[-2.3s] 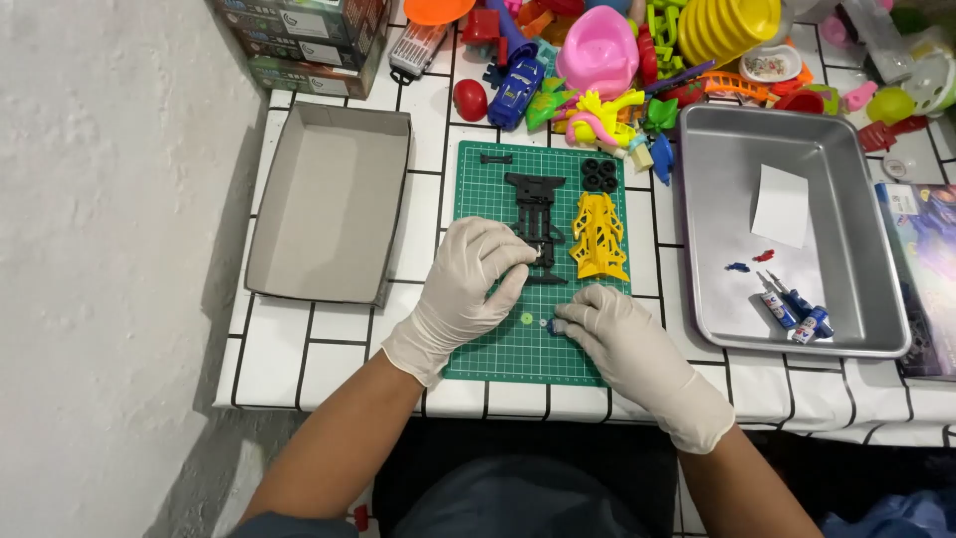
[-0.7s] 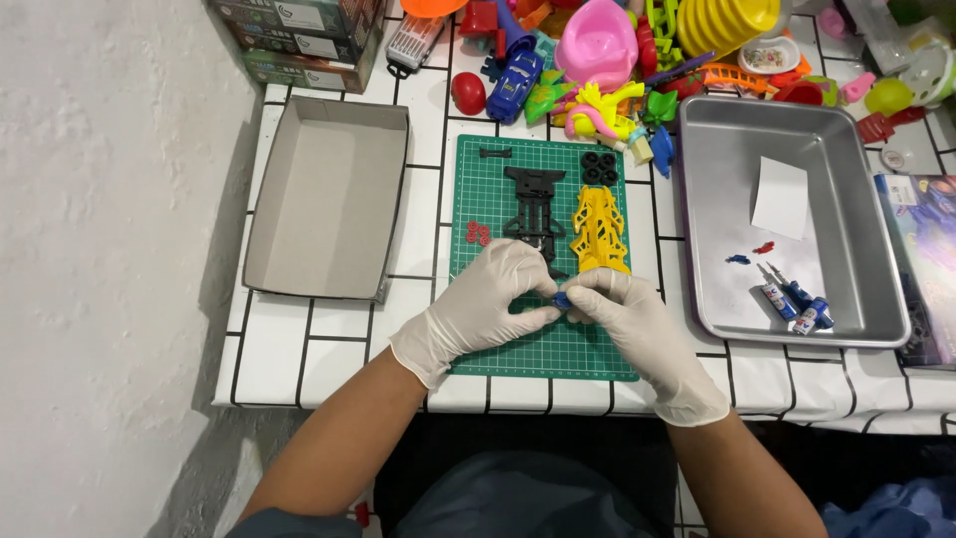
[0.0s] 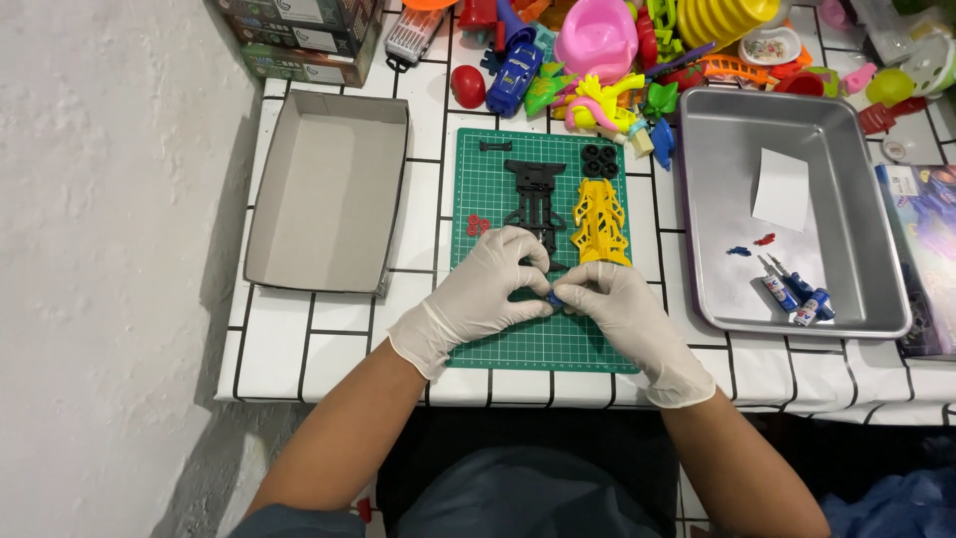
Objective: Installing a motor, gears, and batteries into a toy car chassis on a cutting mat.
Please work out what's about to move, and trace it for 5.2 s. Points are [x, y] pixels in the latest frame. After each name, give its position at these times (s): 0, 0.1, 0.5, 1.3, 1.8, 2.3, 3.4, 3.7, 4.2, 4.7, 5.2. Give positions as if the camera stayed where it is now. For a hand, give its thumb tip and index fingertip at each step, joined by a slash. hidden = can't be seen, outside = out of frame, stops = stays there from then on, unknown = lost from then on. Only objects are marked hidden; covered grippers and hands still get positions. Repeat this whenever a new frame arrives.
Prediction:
small silver motor with blue end cap: [554, 299] [554, 299] [553, 301] [553, 303] [547, 303] [547, 303] [542, 306] [545, 306] [553, 257] [569, 64] [670, 59]
left hand: [549, 311]/[540, 299] [550, 311]/[540, 299] [551, 314]/[539, 301] [551, 317]/[536, 298] [552, 313]/[533, 299] [553, 312]/[536, 297] [554, 314]/[534, 300] [553, 315]/[535, 300] [567, 272]/[551, 269] [560, 74]/[578, 63] [683, 84]/[687, 32]
right hand: [549, 292]/[552, 292] [549, 292]/[552, 293] [546, 293]/[551, 293] [561, 280]/[561, 296] [546, 299]/[548, 301] [547, 301]/[552, 308] [549, 303]/[557, 310] [549, 306]/[555, 311] [613, 242]/[584, 246] [596, 110]/[620, 63] [697, 81]/[723, 46]

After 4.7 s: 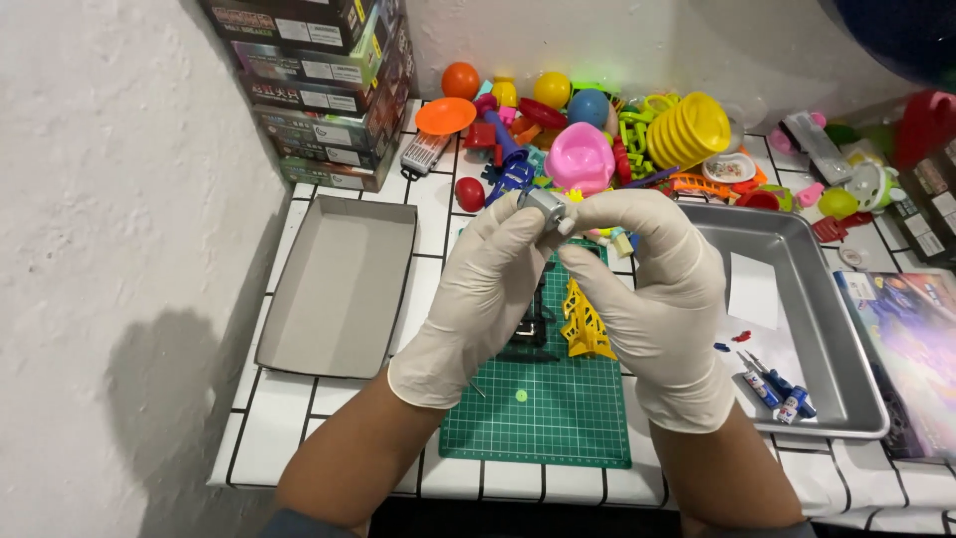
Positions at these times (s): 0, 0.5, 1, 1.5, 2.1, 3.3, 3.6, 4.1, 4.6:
small silver motor with blue end cap: [544, 206] [610, 218] [612, 210] [599, 212] [600, 213] [613, 228] stops
left hand: [536, 214]/[551, 205] [620, 235]/[620, 202] [623, 231]/[616, 187] [608, 233]/[600, 195] [610, 233]/[603, 204] [621, 246]/[613, 222] stops
right hand: [564, 242]/[579, 212] [636, 228]/[653, 205] [641, 224]/[654, 197] [630, 222]/[647, 194] [636, 234]/[642, 202] [639, 242]/[651, 221] [635, 240]/[653, 224] [652, 246]/[648, 225] [627, 239]/[654, 210]

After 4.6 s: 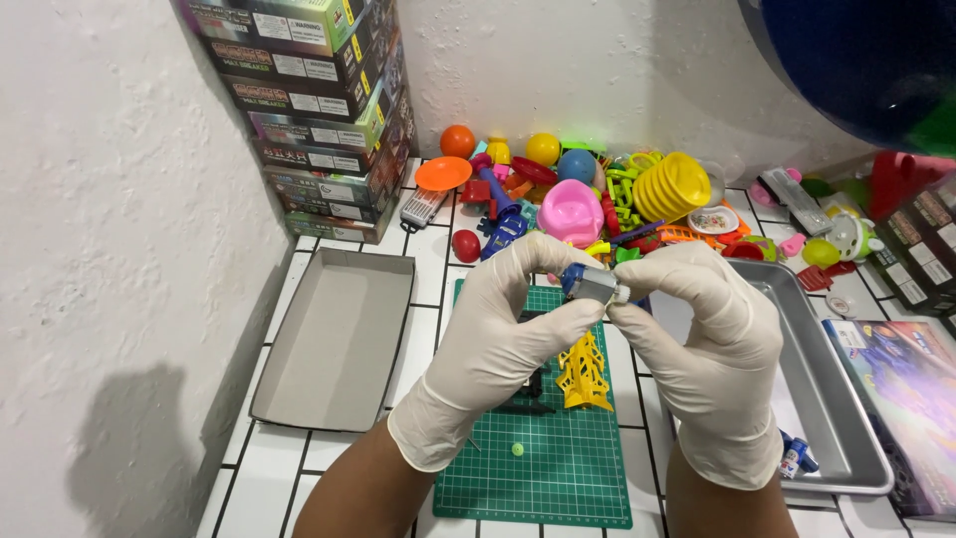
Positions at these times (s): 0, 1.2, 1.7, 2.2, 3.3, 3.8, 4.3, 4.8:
left hand: [600, 300]/[592, 279] [593, 297]/[587, 266] [587, 294]/[578, 253] [589, 297]/[582, 263] [595, 302]/[602, 272] [596, 306]/[602, 272] [595, 307]/[600, 280] [598, 309]/[601, 280]
right hand: [606, 297]/[629, 270] [615, 284]/[621, 257] [689, 309]/[645, 220] [634, 338]/[658, 200] [769, 252]/[704, 199] [640, 302]/[632, 226] [626, 312]/[613, 285] [606, 319]/[611, 290]

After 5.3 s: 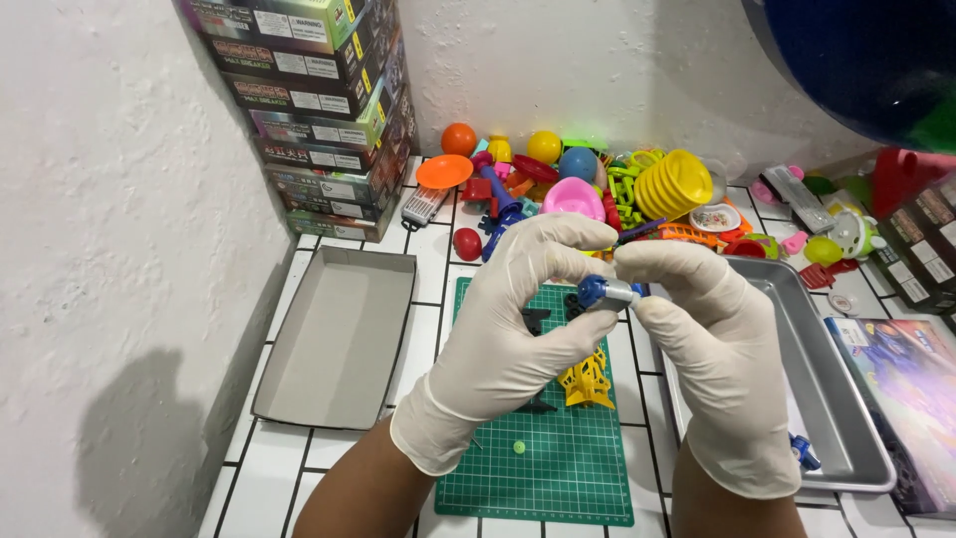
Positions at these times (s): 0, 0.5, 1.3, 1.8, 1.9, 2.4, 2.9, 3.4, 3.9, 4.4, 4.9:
small silver motor with blue end cap: [606, 294] [635, 291] [621, 292] [612, 291] [615, 288] [592, 296] [564, 325] [552, 329] [528, 358] [526, 370] [523, 370]
left hand: [612, 310]/[612, 277] [607, 304]/[619, 276] [600, 301]/[610, 278] [601, 292]/[606, 281] [598, 293]/[606, 273] [579, 299]/[586, 280] [553, 331]/[560, 307] [517, 367]/[517, 326] [512, 386]/[511, 346] [513, 390]/[511, 359] [514, 389]/[511, 365]
right hand: [641, 299]/[634, 256] [664, 290]/[650, 276] [639, 300]/[643, 277] [623, 304]/[631, 284] [621, 298]/[634, 276] [599, 314]/[612, 294] [572, 343]/[570, 323] [560, 336]/[541, 318] [533, 370]/[522, 346] [530, 379]/[522, 364] [529, 378]/[522, 366]

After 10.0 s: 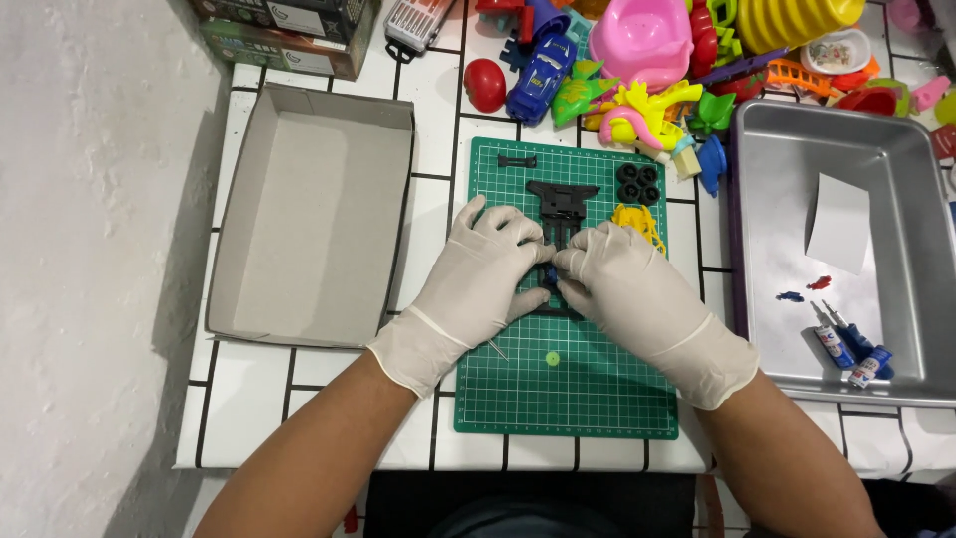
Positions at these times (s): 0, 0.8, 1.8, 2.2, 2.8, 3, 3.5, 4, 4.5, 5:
left hand: [545, 295]/[542, 264] [546, 296]/[543, 264] [549, 296]/[548, 263] [548, 295]/[552, 261] [558, 293]/[562, 265] [563, 299]/[561, 274] [550, 272]/[560, 236] [558, 285]/[555, 257] stops
right hand: [567, 281]/[572, 278] [567, 281]/[573, 280] [590, 269]/[583, 263] [574, 280]/[576, 280] [618, 243]/[606, 244] [633, 231]/[624, 229] [633, 247]/[613, 245] [599, 270]/[581, 263] [597, 269]/[583, 267] [594, 270]/[587, 270]

